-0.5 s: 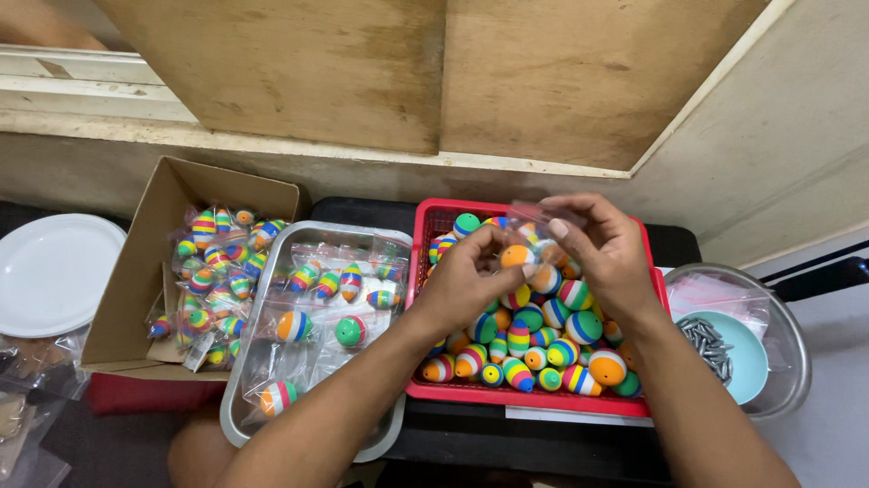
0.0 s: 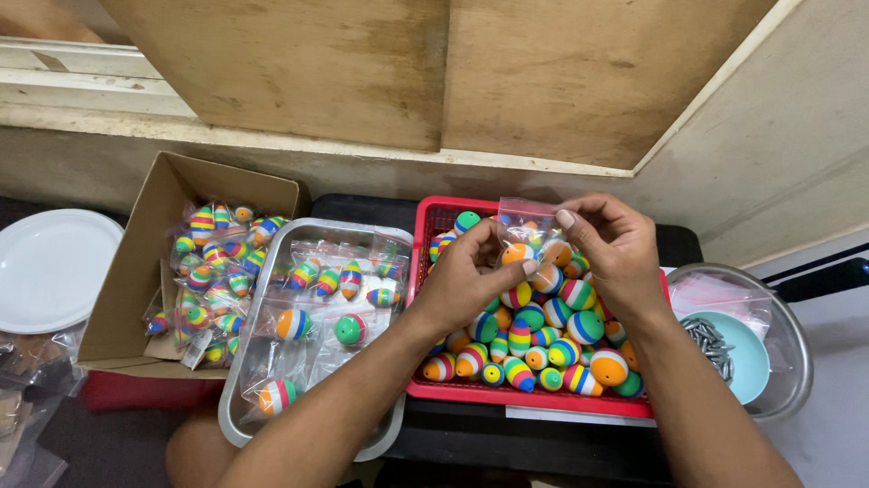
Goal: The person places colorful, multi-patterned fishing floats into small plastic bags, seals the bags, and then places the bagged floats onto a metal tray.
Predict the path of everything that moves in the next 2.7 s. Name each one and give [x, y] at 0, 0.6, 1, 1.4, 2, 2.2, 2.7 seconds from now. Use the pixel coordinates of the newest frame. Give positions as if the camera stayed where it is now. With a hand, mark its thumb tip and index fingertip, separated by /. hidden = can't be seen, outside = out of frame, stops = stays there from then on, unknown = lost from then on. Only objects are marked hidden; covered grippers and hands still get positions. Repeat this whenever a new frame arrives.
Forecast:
left hand: [534, 267]/[521, 248] [533, 266]/[520, 244] [535, 273]/[524, 246] [519, 242]/[516, 228] [511, 238]/[509, 230] [514, 239]/[511, 233] [518, 242]/[515, 232]
right hand: [561, 214]/[558, 207] [561, 216]/[563, 213] [553, 223]/[554, 219] [540, 235]/[541, 233] [536, 238]/[536, 236] [530, 243]/[530, 239] [529, 243]/[530, 238]

